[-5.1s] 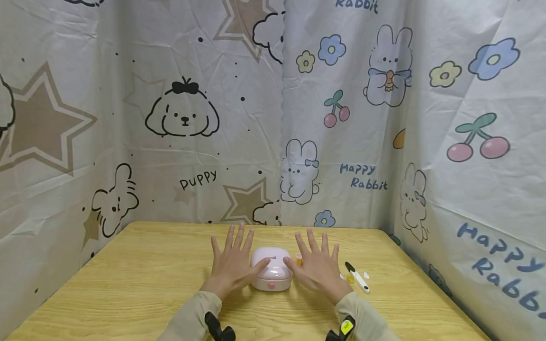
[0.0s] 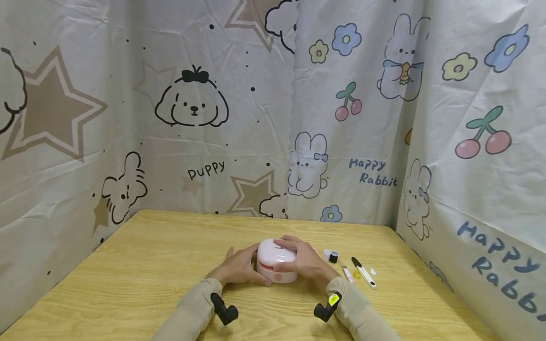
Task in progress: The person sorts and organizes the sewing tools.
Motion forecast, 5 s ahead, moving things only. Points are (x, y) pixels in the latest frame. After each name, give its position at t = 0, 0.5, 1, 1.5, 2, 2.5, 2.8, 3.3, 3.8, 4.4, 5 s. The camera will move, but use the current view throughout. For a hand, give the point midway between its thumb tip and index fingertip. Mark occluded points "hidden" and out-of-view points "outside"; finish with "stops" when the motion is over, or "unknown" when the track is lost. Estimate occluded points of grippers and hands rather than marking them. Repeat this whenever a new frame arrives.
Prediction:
right hand: (273, 250) (274, 249) (275, 247) (276, 246) (278, 241) (279, 238) (280, 235) (282, 229) (287, 226) (289, 227) (290, 221)

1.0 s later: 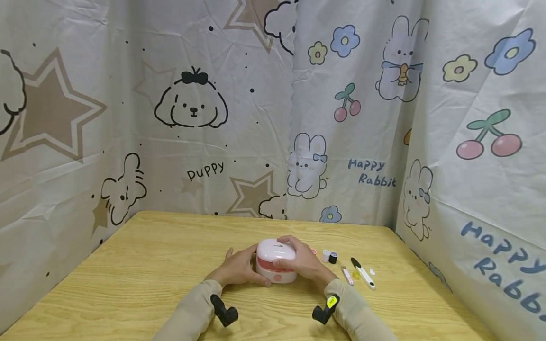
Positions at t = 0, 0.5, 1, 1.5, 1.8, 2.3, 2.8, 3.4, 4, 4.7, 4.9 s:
right hand: (274, 247) (275, 247) (277, 242) (279, 238) (279, 236) (281, 230) (286, 227) (289, 227) (289, 222) (290, 217) (290, 216)

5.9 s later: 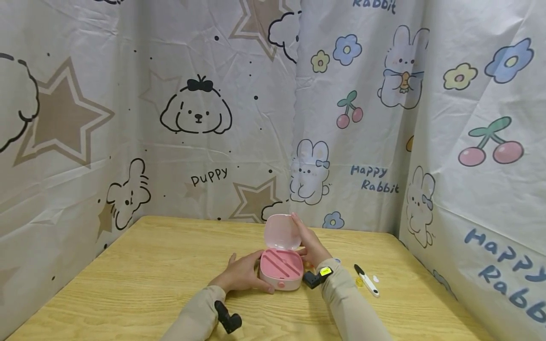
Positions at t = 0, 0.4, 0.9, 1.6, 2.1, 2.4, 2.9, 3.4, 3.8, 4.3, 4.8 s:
right hand: (294, 220) (293, 221) (294, 221) (295, 222) (294, 222) (294, 222) (299, 221) (304, 215) (295, 217) (285, 229) (278, 238)

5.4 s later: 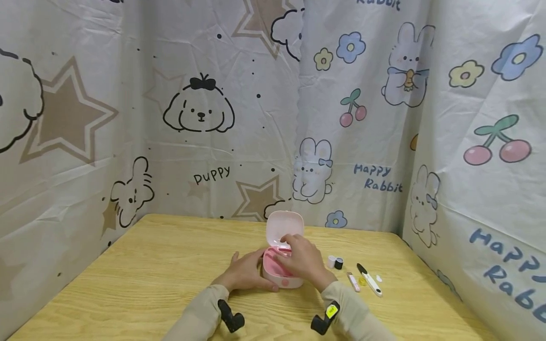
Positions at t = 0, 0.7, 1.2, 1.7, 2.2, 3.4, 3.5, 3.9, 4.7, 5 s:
pink insert tray with dividers: (277, 263) (277, 262) (277, 262) (278, 262) (278, 261) (280, 259) (280, 259) (282, 259) (286, 258) (287, 258)
right hand: (278, 247) (275, 257) (275, 258) (275, 258) (276, 258) (279, 255) (279, 255) (281, 255) stops

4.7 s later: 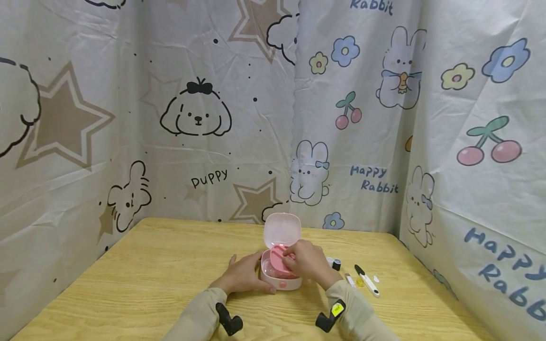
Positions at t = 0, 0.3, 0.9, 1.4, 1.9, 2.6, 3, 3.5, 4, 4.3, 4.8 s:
pink insert tray with dividers: (283, 260) (284, 259) (290, 258) (297, 255) (304, 257) (320, 266) (323, 270) (323, 274) (324, 276) (324, 279) (323, 282)
right hand: (281, 256) (282, 256) (288, 254) (294, 252) (301, 252) (317, 261) (318, 265) (318, 268) (316, 270) (316, 272) (314, 275)

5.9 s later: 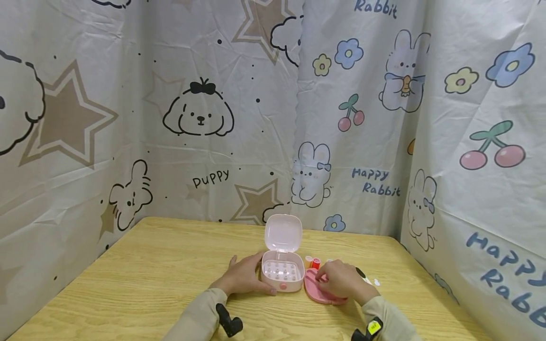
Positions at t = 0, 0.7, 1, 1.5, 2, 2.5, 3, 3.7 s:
right hand: (315, 280) (315, 281) (314, 280) (315, 278) (317, 266) (330, 256) (333, 261) (334, 264)

